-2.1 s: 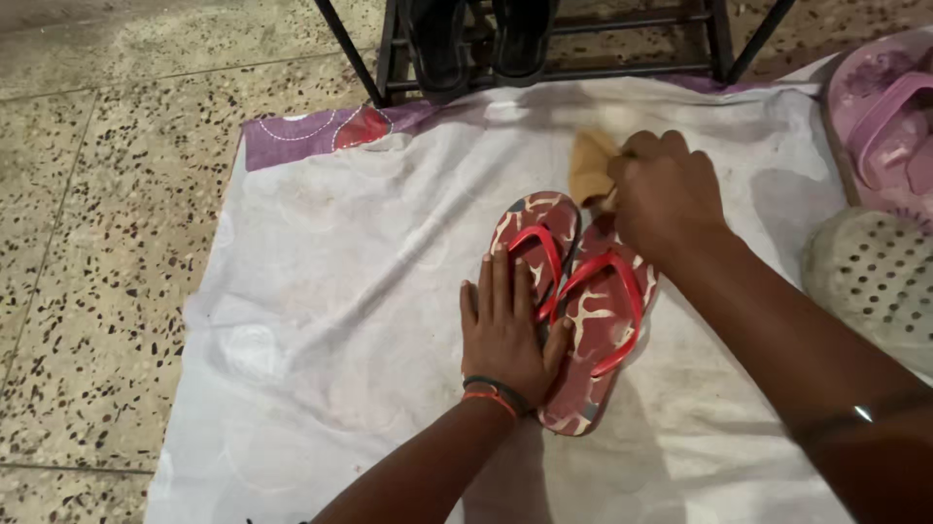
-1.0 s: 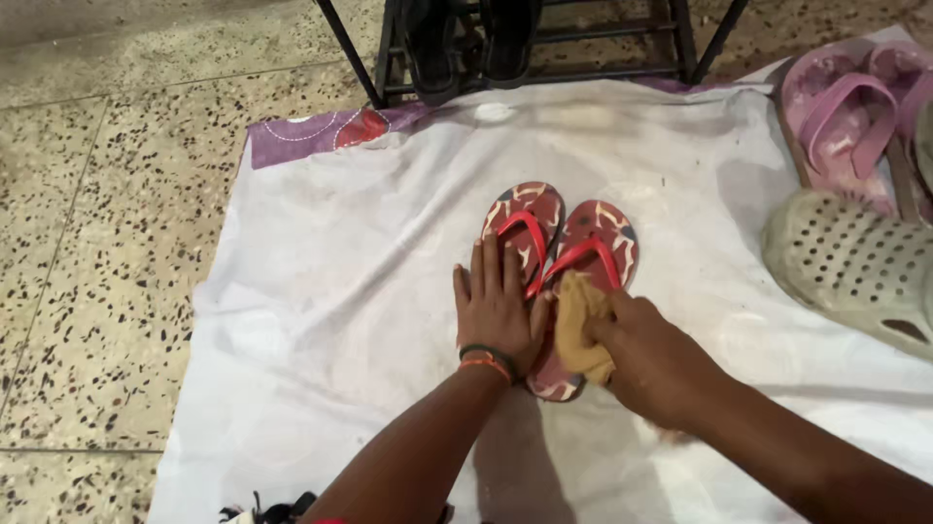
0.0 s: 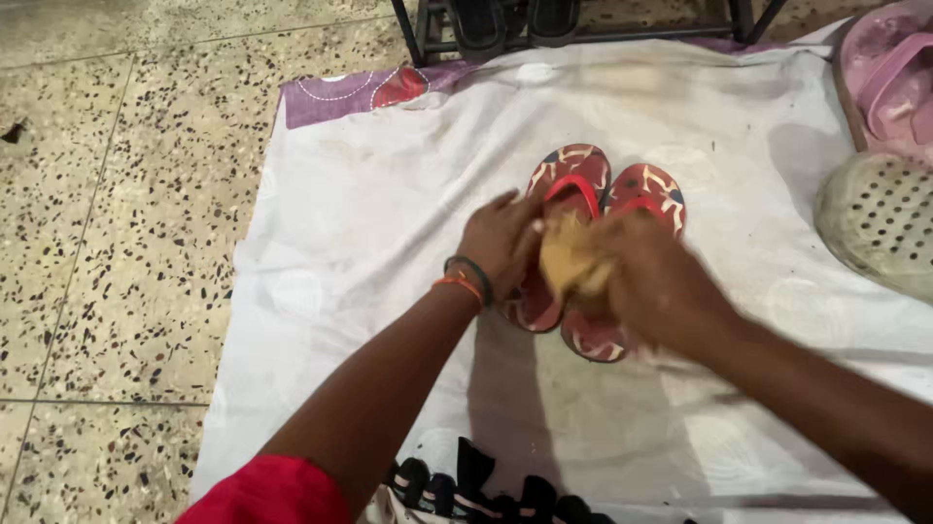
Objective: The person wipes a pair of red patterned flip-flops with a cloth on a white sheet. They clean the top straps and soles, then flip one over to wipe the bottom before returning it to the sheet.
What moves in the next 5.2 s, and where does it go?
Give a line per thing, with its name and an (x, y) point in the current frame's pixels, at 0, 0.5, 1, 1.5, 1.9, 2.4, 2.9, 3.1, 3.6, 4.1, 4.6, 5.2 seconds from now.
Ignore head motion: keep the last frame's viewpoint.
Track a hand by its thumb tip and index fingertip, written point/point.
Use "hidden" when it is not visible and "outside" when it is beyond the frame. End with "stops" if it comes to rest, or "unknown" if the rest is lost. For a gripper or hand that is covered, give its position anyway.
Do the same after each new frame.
tan wiping cloth: (571, 259) (537, 296) (565, 229) (558, 332) (617, 250) (638, 283) (642, 270) (629, 272) (591, 174) (560, 184) (586, 172) (555, 268)
red patterned flip-flop (left foot): (551, 236) (551, 236) (551, 236) (551, 236) (551, 236) (556, 226) (538, 233) (525, 237) (488, 237) (492, 230) stops
red patterned flip-flop (right foot): (627, 255) (627, 255) (627, 255) (627, 255) (627, 255) (627, 255) (606, 274) (582, 288) (551, 269) stops
left hand: (538, 229)/(546, 185) (525, 217)/(519, 180) (528, 212)/(526, 198) (538, 223)/(532, 204) (555, 246)/(558, 218) (595, 247)/(578, 220) (588, 243)/(571, 214) (570, 255)/(557, 227) (531, 264)/(512, 215) (531, 274)/(513, 212) (531, 276)/(513, 214) (519, 279)/(516, 221)
right hand: (616, 281)/(586, 255) (554, 306)/(530, 285) (574, 269)/(558, 237) (572, 317)/(545, 298) (622, 286)/(614, 266) (661, 273)/(631, 264) (685, 257)/(655, 247) (671, 252)/(643, 247) (619, 190)/(606, 168) (554, 240)/(544, 202) (608, 209)/(590, 179) (579, 278)/(556, 257)

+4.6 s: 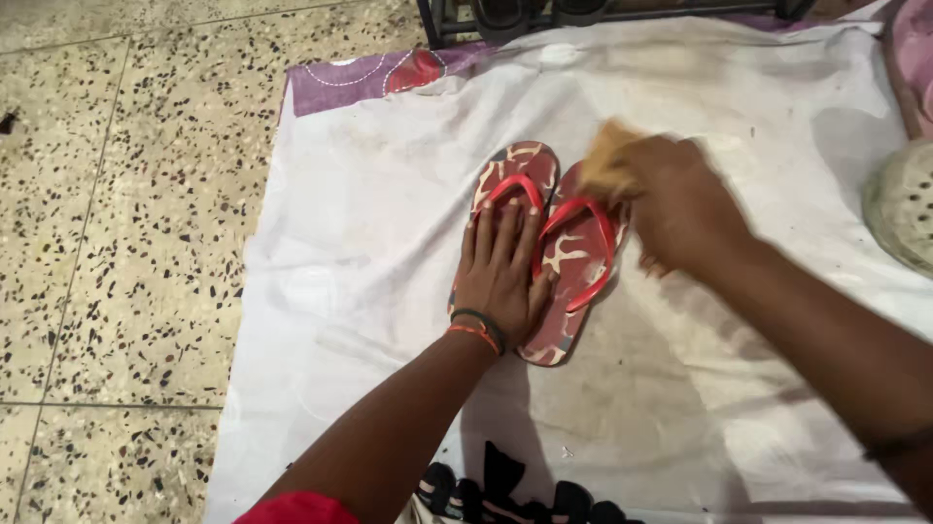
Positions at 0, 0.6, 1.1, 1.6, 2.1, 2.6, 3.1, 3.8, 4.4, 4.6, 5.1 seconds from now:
tan wiping cloth: (611, 162) (579, 270) (545, 291) (542, 290) (511, 266) (459, 326) (569, 190) (539, 141) (518, 146) (582, 120) (568, 146)
red patterned flip-flop (left foot): (506, 224) (506, 224) (506, 224) (506, 224) (502, 259) (515, 239) (508, 261) (508, 233) stops
left hand: (550, 274)/(530, 208) (537, 277)/(532, 216) (523, 291)/(528, 233) (503, 274)/(513, 223) (504, 228)/(501, 214) (509, 246)/(518, 207) (518, 261)/(506, 200) (539, 301)/(514, 216) (536, 301)/(509, 217) (534, 302)/(507, 219) (532, 303)/(492, 214)
right hand: (636, 203)/(615, 170) (606, 280)/(580, 257) (557, 359)/(538, 314) (571, 327)/(555, 307) (531, 256)/(503, 254) (480, 336)/(470, 325) (599, 170)/(568, 157) (537, 198)/(525, 168) (532, 191)/(533, 175) (589, 151)/(586, 146) (575, 185)/(568, 169)

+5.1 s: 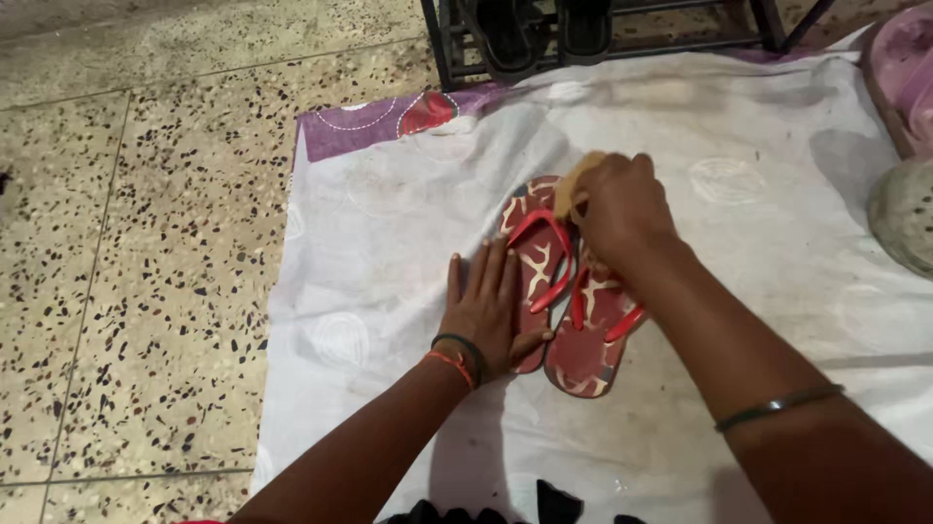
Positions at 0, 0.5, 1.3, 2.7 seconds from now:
tan wiping cloth: (579, 185) (524, 272) (568, 331) (643, 277)
left hand: (554, 334)/(509, 250) (536, 340)/(493, 250) (517, 393)/(505, 260) (563, 301)/(578, 237)
right hand: (588, 220)/(580, 206) (539, 310)/(518, 291) (595, 312)/(554, 306) (683, 254)/(649, 249)

